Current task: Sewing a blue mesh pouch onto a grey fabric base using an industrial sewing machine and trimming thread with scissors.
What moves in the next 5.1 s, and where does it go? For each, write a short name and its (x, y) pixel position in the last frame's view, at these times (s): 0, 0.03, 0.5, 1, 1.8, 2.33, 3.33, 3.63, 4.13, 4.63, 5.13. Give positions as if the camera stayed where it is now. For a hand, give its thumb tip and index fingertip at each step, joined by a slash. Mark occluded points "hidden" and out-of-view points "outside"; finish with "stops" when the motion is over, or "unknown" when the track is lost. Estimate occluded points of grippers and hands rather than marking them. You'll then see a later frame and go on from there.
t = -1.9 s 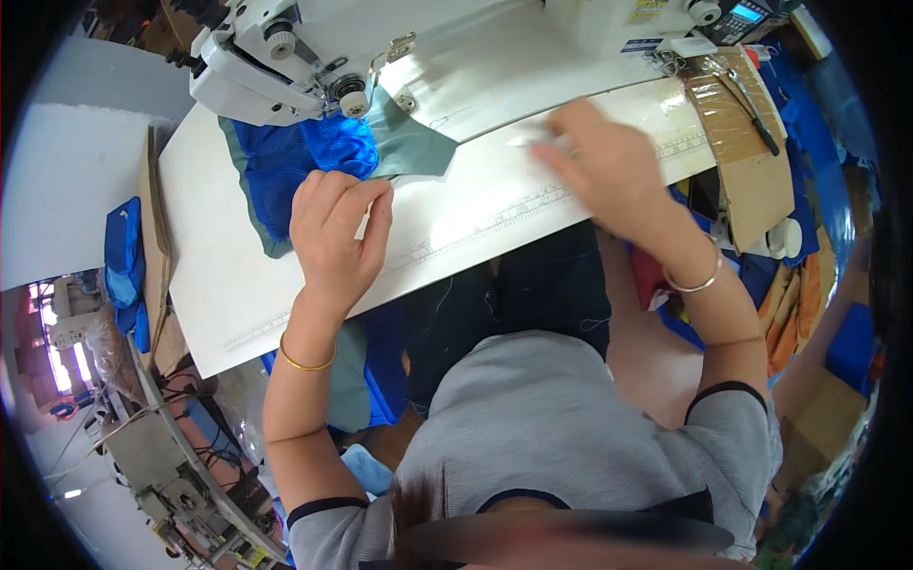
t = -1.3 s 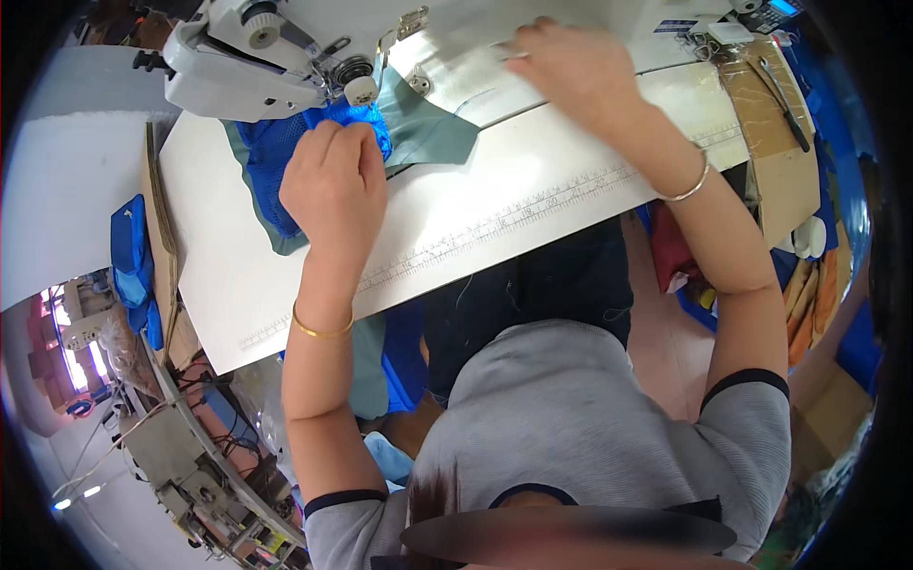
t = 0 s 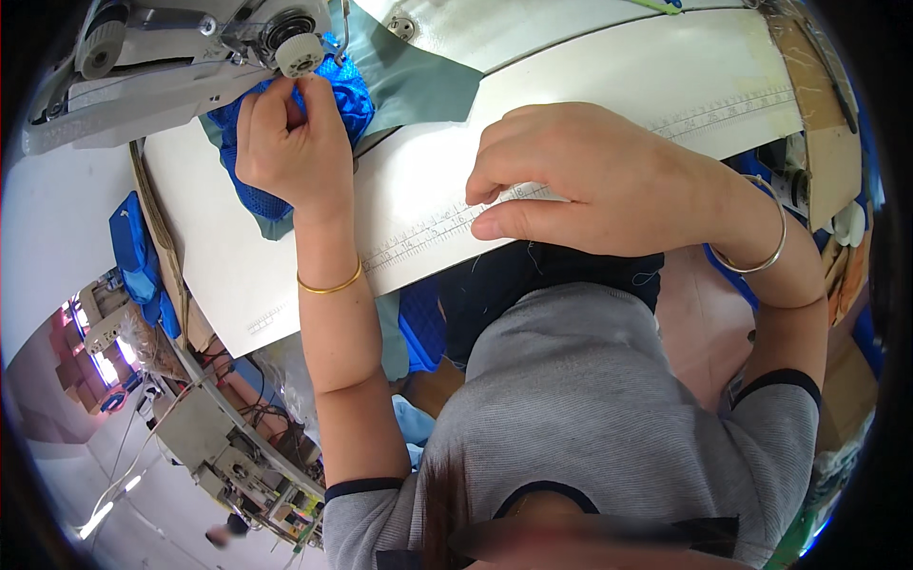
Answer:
left hand: (303, 69)/(296, 73) (303, 69)/(296, 72) (305, 68)/(294, 70) (302, 68)/(292, 71) (303, 66)/(294, 69) (308, 60)/(298, 62) (313, 89)/(312, 75) (429, 156)/(439, 121) (363, 100)/(354, 95) (343, 65)/(340, 66) (351, 57)/(344, 55)
right hand: (485, 229)/(508, 200) (485, 227)/(509, 201) (433, 147)/(470, 150) (434, 140)/(445, 141) (356, 48)/(355, 68) (341, 55)/(346, 57) (337, 84)/(366, 99) (433, 152)/(456, 168) (394, 67)/(398, 73) (379, 38)/(408, 15) (389, 49)/(392, 36)

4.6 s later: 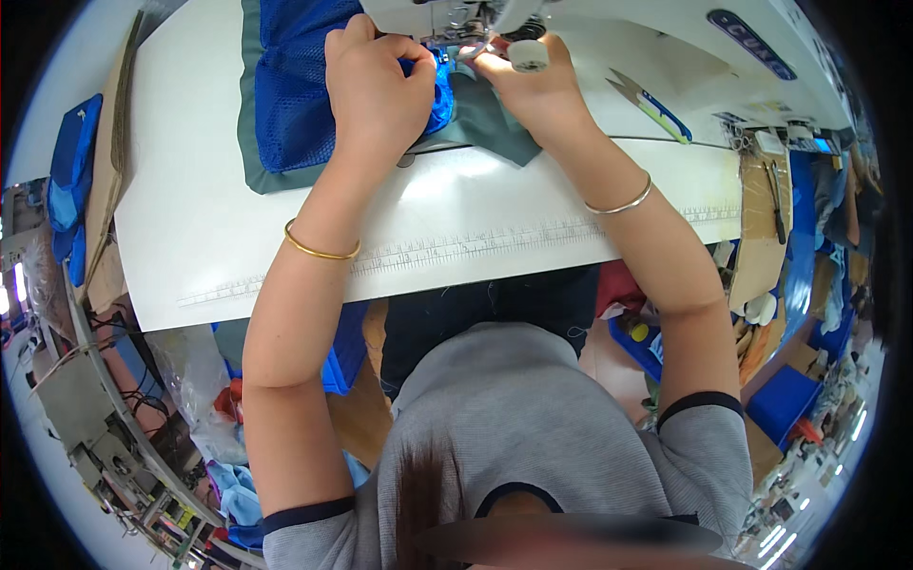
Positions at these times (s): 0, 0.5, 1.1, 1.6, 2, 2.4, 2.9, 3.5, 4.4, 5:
left hand: (420, 63)/(415, 63) (433, 61)/(428, 56) (437, 61)/(432, 52) (440, 61)/(431, 58) (438, 60)/(426, 57) (440, 59)/(431, 56) (426, 53)/(424, 60) stops
right hand: (460, 58)/(487, 52) (467, 72)/(470, 63) (485, 68)/(479, 61) (474, 66)/(468, 61) (464, 65)/(463, 56) (471, 68)/(471, 60) (476, 65)/(472, 53) (475, 65)/(468, 52) (467, 66)/(464, 55) (467, 66)/(465, 58)

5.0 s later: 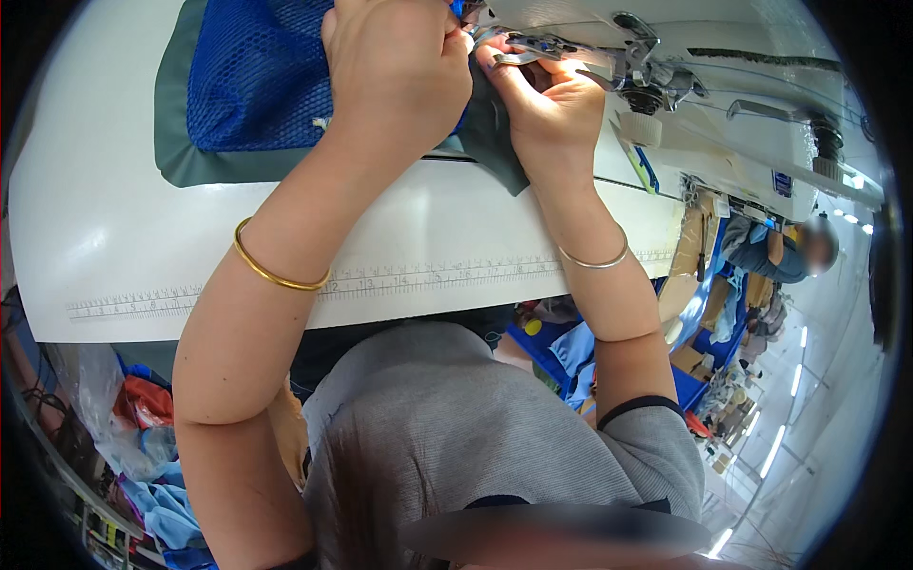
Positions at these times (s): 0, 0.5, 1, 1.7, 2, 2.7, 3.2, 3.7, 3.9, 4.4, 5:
grey fabric panel with blue mesh pouch: (297, 64) (297, 64) (297, 64) (297, 64) (297, 64) (297, 64) (297, 64) (297, 64) (291, 51) (312, 14) (300, 5)
left hand: (458, 34)/(446, 39) (456, 35)/(442, 39) (456, 33)/(448, 40) (453, 33)/(444, 38) (456, 24)/(453, 30) (454, 32)/(449, 38) (456, 32)/(450, 37) (446, 43)/(437, 34) (441, 43)/(435, 25) (428, 117)/(444, 96) (427, 102)/(439, 83)
right hand: (481, 61)/(479, 49) (477, 60)/(479, 49) (481, 58)/(480, 47) (482, 60)/(484, 45) (490, 59)/(487, 43) (489, 55)/(489, 43) (488, 59)/(486, 46) (513, 79)/(518, 68) (577, 68)/(577, 73) (519, 119)/(518, 100) (469, 138)/(470, 112)

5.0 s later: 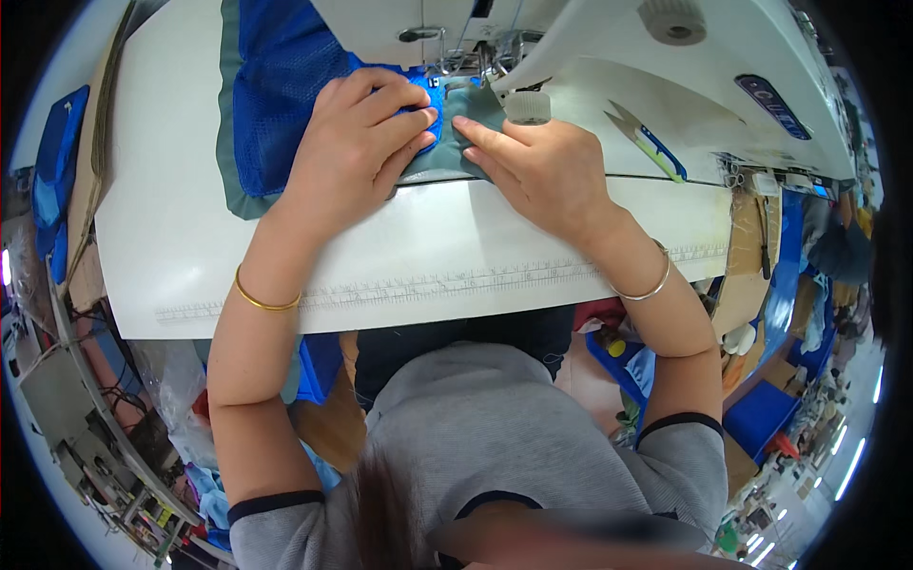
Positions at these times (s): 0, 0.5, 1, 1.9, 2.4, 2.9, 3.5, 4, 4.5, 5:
grey fabric panel with blue mesh pouch: (310, 78) (307, 74) (304, 64) (293, 65) (287, 57) (280, 64) (287, 81) (275, 84) (285, 125) (288, 139)
left hand: (422, 137)/(426, 120) (427, 136)/(426, 122) (403, 140)/(424, 119) (394, 134)/(425, 115) (408, 114)/(422, 102) (414, 99)/(408, 89) (421, 89)/(417, 78) (411, 86)/(403, 73) (414, 94)/(403, 92) (417, 92)/(409, 91)
right hand: (474, 161)/(467, 137) (478, 154)/(471, 135) (466, 153)/(463, 137) (472, 158)/(476, 141) (472, 142)/(482, 124) (476, 146)/(481, 135) (475, 141)/(473, 118) (475, 140)/(468, 104) (469, 150)/(460, 119) (473, 144)/(460, 110)

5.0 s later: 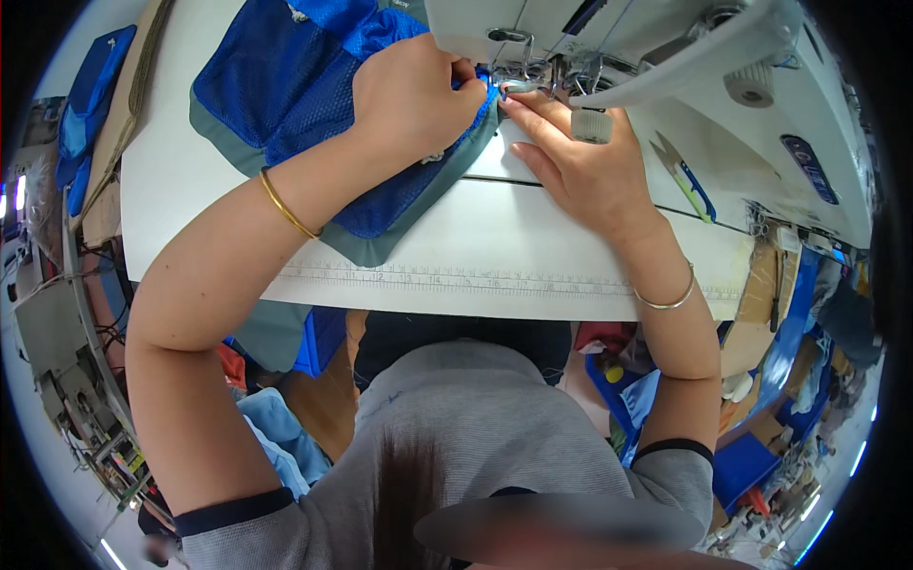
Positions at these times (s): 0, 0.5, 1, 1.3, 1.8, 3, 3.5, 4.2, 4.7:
grey fabric panel with blue mesh pouch: (334, 111) (344, 129) (342, 141) (352, 140) (347, 135) (349, 288) (346, 296) (351, 290) (355, 292)
blue and green thread snips: (685, 181) (685, 181) (685, 181) (685, 181) hidden (486, 267) (494, 239) (559, 278) (515, 281)
left hand: (469, 87)/(461, 85) (467, 81)/(459, 76) (464, 69)/(453, 74) (468, 59)/(452, 60) (456, 63)/(443, 65) (371, 208)/(380, 189) (399, 303)/(419, 281) (405, 309)/(411, 308) (410, 314)/(416, 313)
right hand: (516, 148)/(509, 112) (516, 146)/(533, 129) (520, 147)/(509, 120) (527, 145)/(525, 120) (624, 146)/(634, 114) (481, 275)/(492, 269) (489, 252)/(493, 236) (518, 267)/(515, 262) (490, 279)/(497, 273)

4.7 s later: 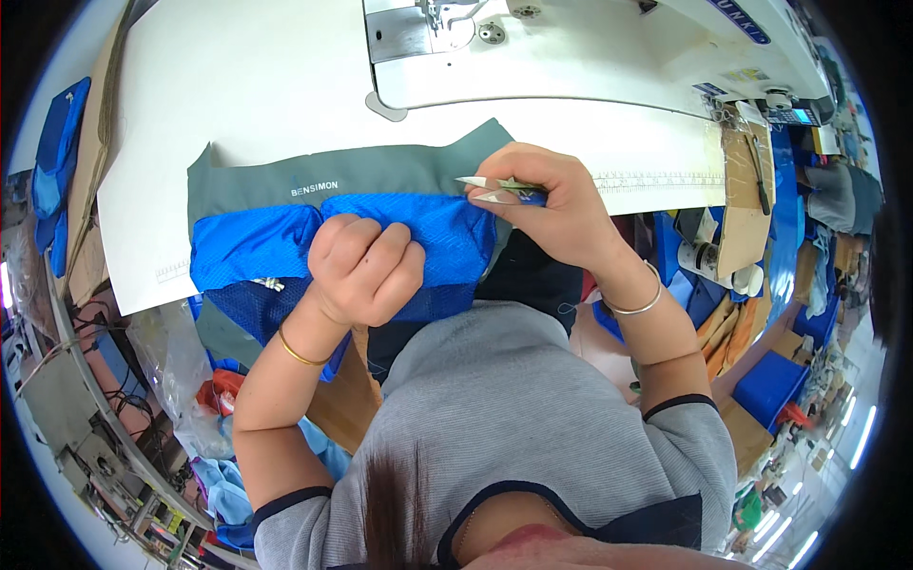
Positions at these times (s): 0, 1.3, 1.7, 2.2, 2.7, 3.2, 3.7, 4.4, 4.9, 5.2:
grey fabric panel with blue mesh pouch: (349, 239) (351, 232) (350, 233) (348, 233) (348, 233) (345, 235) (351, 244) (428, 285) (430, 261) (428, 252)
blue and green thread snips: (505, 191) (576, 106) (519, 201) (483, 171) (524, 207) (476, 192) (555, 177) (595, 211) (578, 209) (573, 189)
left hand: (410, 253)/(415, 244) (412, 238)/(418, 226) (410, 243)/(415, 233) (411, 250)/(414, 237) (404, 243)/(409, 236) (406, 245)/(412, 238) (406, 264)/(407, 249) (453, 256)/(435, 244) (474, 258)/(472, 231) (466, 237)/(472, 216)
right hand: (480, 198)/(485, 192) (540, 110)/(534, 122) (510, 206)/(539, 210) (463, 185)/(519, 184) (497, 219)/(547, 222) (455, 211)/(520, 202) (517, 187)/(531, 196) (535, 224)/(529, 215) (520, 230)/(516, 220) (518, 207)/(514, 208)

